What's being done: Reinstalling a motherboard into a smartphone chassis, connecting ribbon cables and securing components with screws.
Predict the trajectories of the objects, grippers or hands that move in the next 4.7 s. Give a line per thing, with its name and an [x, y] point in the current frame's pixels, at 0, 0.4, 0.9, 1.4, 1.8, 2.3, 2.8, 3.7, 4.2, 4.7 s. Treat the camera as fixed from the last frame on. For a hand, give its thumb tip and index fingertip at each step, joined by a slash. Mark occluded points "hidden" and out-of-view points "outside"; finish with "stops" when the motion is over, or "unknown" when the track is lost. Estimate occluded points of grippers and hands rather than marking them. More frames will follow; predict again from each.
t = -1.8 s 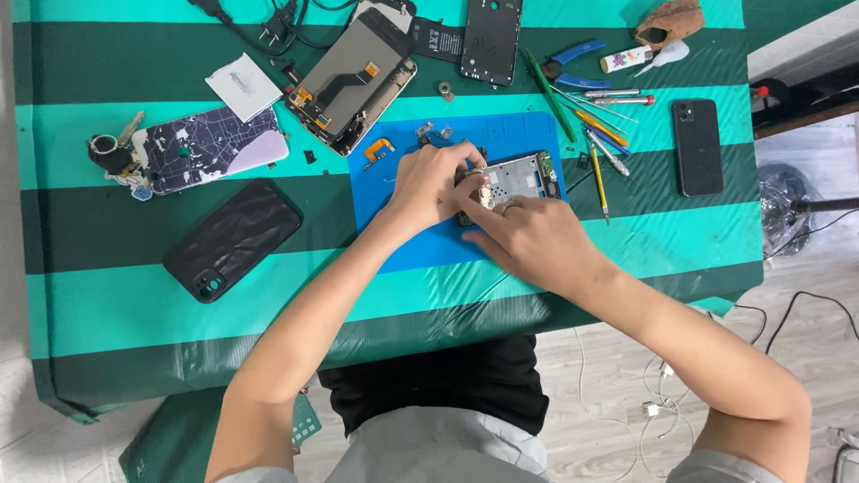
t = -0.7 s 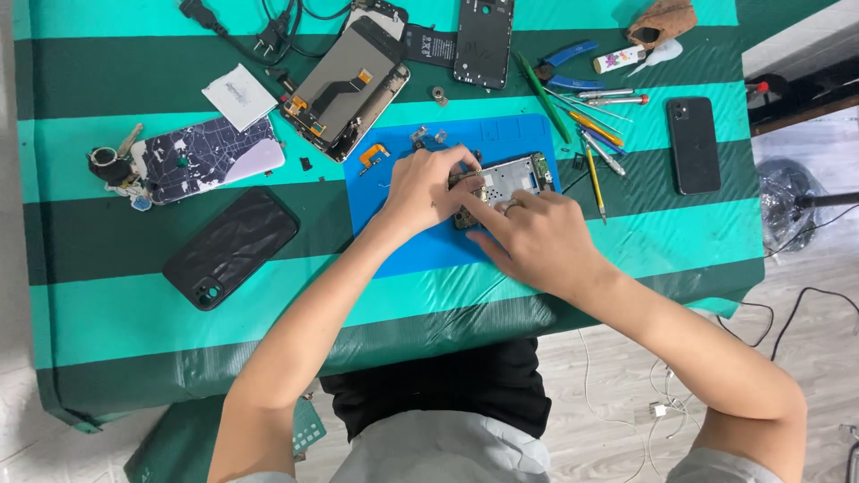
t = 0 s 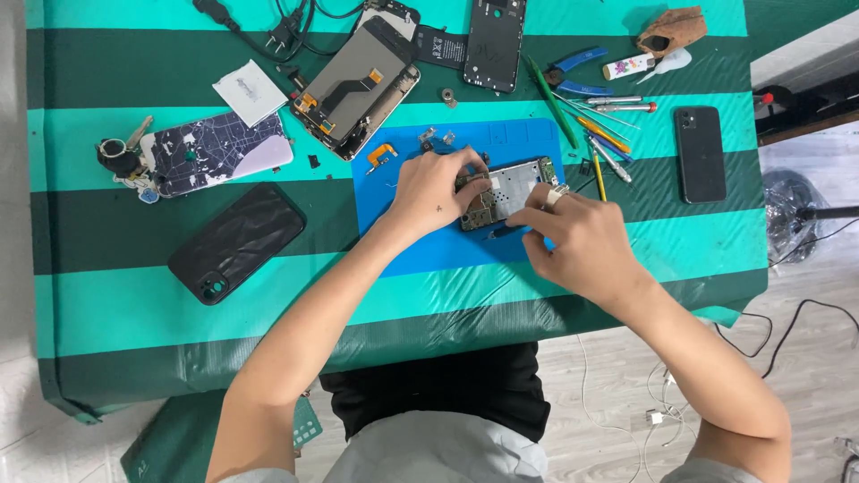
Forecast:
smartphone chassis with silver midframe: [509, 192] [509, 191] [510, 183] [507, 185] [505, 190] [522, 132] [513, 153] [512, 157] [514, 156] [530, 167]
green phone motherboard: [476, 204] [478, 204] [476, 194] [471, 195] [473, 207] [488, 177] [498, 193] [513, 202] [510, 201] [520, 215]
black precision screwdriver: [517, 231] [539, 248] [560, 247] [576, 238] [607, 198] [571, 152] [540, 164] [548, 170] [548, 170] [569, 160]
left hand: [488, 180]/[483, 169] [484, 180]/[483, 173] [478, 192]/[485, 166] [462, 229]/[487, 167] [465, 235]/[488, 193] [497, 195]/[504, 156] [501, 212]/[499, 174] [521, 220]/[525, 184] [515, 219]/[523, 183] [528, 235]/[535, 196]
right hand: [539, 226]/[511, 224] [536, 257]/[523, 242] [542, 251]/[548, 240] [560, 234]/[563, 236] [588, 205]/[579, 208] [548, 164]/[551, 164] [522, 168]/[528, 179] [527, 172]/[514, 185] [526, 172]/[524, 196] [570, 158]/[557, 187]

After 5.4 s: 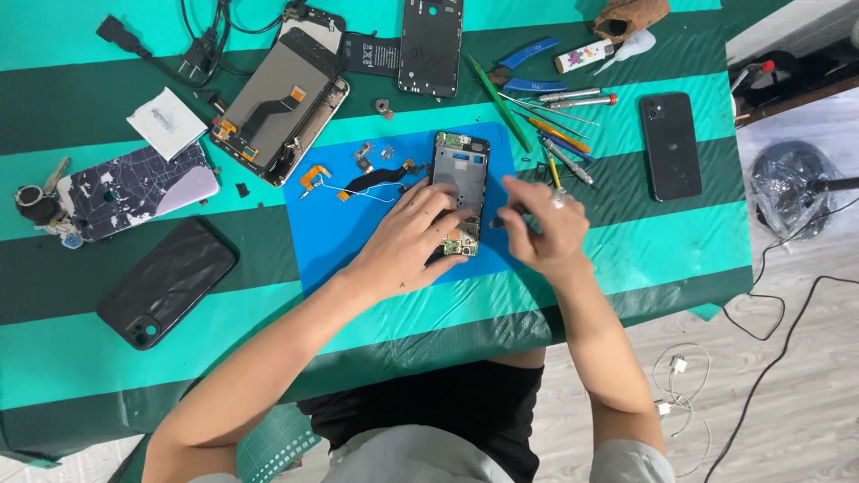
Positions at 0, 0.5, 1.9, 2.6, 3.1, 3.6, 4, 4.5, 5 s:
black precision screwdriver: [514, 219] hidden hidden hidden [498, 231] [500, 228] [499, 230] [499, 231] [493, 237]
right hand: [499, 211]/[506, 179] [489, 212]/[479, 204] [486, 216]/[472, 213] [481, 232]/[474, 211] [491, 237]/[482, 204] [499, 232]/[493, 202] [485, 229]/[489, 210] [492, 227]/[488, 218] [483, 241]/[484, 235]

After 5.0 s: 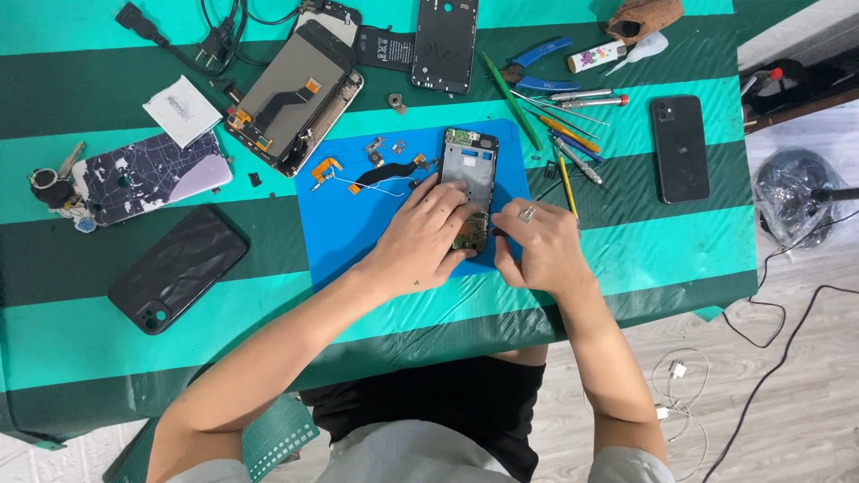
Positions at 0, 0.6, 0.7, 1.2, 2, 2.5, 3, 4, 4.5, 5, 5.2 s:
black precision screwdriver: [503, 232] [508, 227] [507, 227] [509, 222] [509, 222] [522, 218] [519, 227] [515, 226] [514, 225] [538, 210] [553, 200]
left hand: [474, 251]/[476, 210] [469, 256]/[470, 214] [469, 256]/[472, 213] [481, 253]/[475, 209] [482, 255]/[476, 213] [468, 251]/[467, 217] [449, 250]/[458, 223] [466, 252]/[462, 233] [466, 249]/[466, 241] [461, 249]/[463, 232] [479, 260]/[474, 222]
right hand: [493, 235]/[494, 230] [495, 227]/[494, 221] [494, 229]/[494, 218] [487, 222]/[497, 199] [495, 220]/[496, 205] [500, 220]/[517, 193] [494, 221]/[504, 208] [491, 222]/[500, 204] [493, 219]/[494, 209] [524, 208]/[530, 180] [549, 195]/[561, 165]

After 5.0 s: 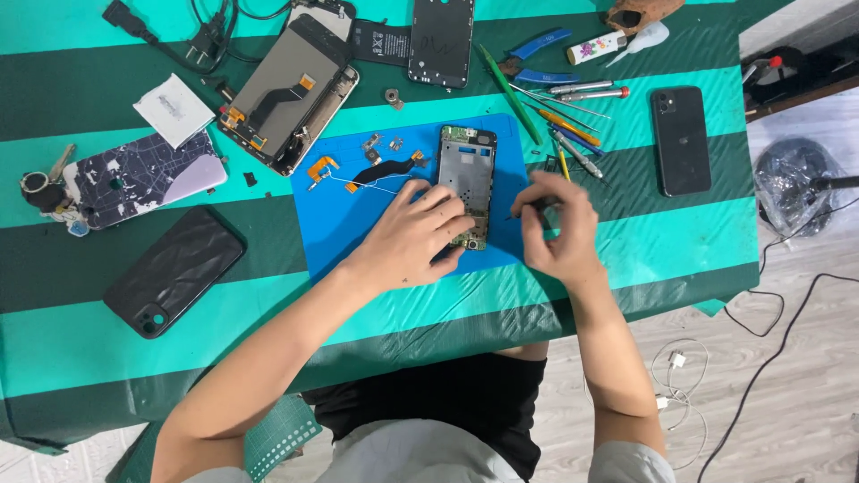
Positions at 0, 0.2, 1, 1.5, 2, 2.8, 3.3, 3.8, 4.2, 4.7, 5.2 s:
smartphone chassis with silver midframe: [464, 186] [465, 185] [489, 174] [472, 193] [458, 202] [475, 186] [494, 179] [491, 175] [487, 168] [467, 177] [475, 172]
green phone motherboard: [470, 232] [472, 229] hidden hidden hidden [420, 184] [432, 186] [430, 181] [427, 158] [409, 156] [421, 158]
black precision screwdriver: [540, 205] [556, 195] [521, 220] stops
left hand: [463, 246]/[465, 229] [481, 256]/[475, 218] [430, 206]/[470, 160] [359, 147]/[429, 115] [340, 142]/[417, 124] [350, 137]/[432, 124] [450, 216]/[431, 124] [441, 202]/[424, 121] [429, 178]/[406, 127] [412, 161]/[398, 136] [415, 163]/[397, 141]
right hand: [527, 204]/[533, 175] [553, 190]/[564, 160] [504, 193]/[569, 119] [506, 232]/[486, 200] [493, 241]/[473, 203] [505, 186]/[488, 193] [508, 177]/[505, 181] [504, 176]/[506, 178] [504, 172]/[501, 172] [494, 180]/[481, 190] [500, 173]/[486, 181]

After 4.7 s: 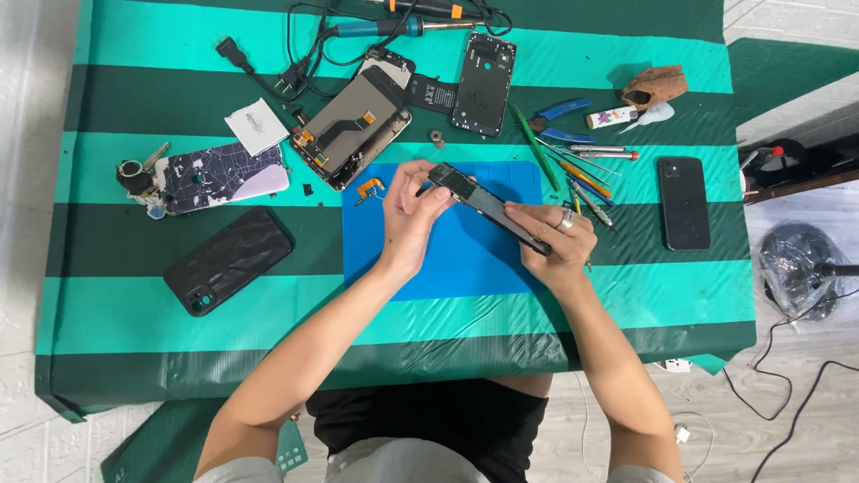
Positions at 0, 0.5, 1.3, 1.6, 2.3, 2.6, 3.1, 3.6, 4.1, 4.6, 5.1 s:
smartphone chassis with silver midframe: [491, 208] [499, 205] [487, 200] [488, 201] [497, 196] [509, 189] [491, 227] [456, 241] stops
green phone motherboard: [444, 185] [453, 189] [446, 175] [446, 177] [444, 187] [440, 178] [413, 153] [387, 165] [390, 168] [392, 168] [397, 167]
black precision screwdriver: [534, 255] [534, 255] [534, 255] [534, 255] [534, 255] [534, 255] [534, 255] [547, 240] [561, 224] [576, 206] [516, 176]
left hand: [447, 189]/[437, 169] [449, 192]/[434, 172] [465, 191]/[440, 159] [469, 190]/[450, 170] [461, 197]/[452, 188] [447, 180]/[433, 171] [419, 153]/[412, 134] [393, 166]/[383, 139] [373, 164]/[397, 144] [373, 179]/[399, 146] [408, 178]/[401, 159]
right hand: [516, 211]/[504, 218] [521, 206]/[509, 211] [505, 213]/[500, 222] [505, 217]/[510, 237] [509, 208]/[515, 231] [529, 202]/[532, 225] [510, 213]/[517, 179] [507, 199]/[500, 197] [548, 232]/[551, 220] [581, 221]/[580, 222] [510, 179]/[520, 168]

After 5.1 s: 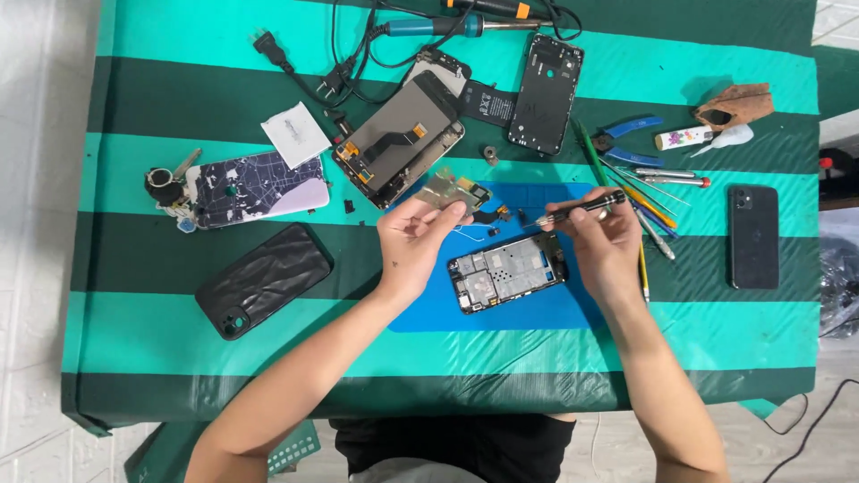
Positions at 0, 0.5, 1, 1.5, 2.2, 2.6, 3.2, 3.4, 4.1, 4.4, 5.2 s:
green phone motherboard: [454, 196] [451, 200] [446, 201] [461, 213] [472, 250] [469, 243] [464, 250] [465, 247] [476, 222] [483, 232] [490, 230]
black precision screwdriver: [581, 209] [570, 214] [559, 216] [576, 215] [546, 249] [543, 251] [543, 251] [543, 251] [578, 246] [586, 232] [570, 235]
left hand: [465, 208]/[459, 188] [465, 212]/[454, 197] [463, 210]/[450, 200] [469, 213]/[480, 206] [469, 237]/[467, 252] [463, 234]/[478, 236] [468, 256]/[475, 243] [472, 249]/[479, 237] [475, 218]/[493, 204] [497, 243]/[505, 216] [511, 261]/[513, 248]
right hand: [573, 211]/[585, 200] [562, 210]/[575, 205] [547, 214]/[560, 209] [573, 210]/[579, 205] [532, 246]/[538, 233] [526, 253]/[533, 245] [525, 251]/[537, 245] [525, 251]/[537, 245] [565, 238]/[572, 235] [582, 226]/[587, 225] [566, 230]/[576, 228]

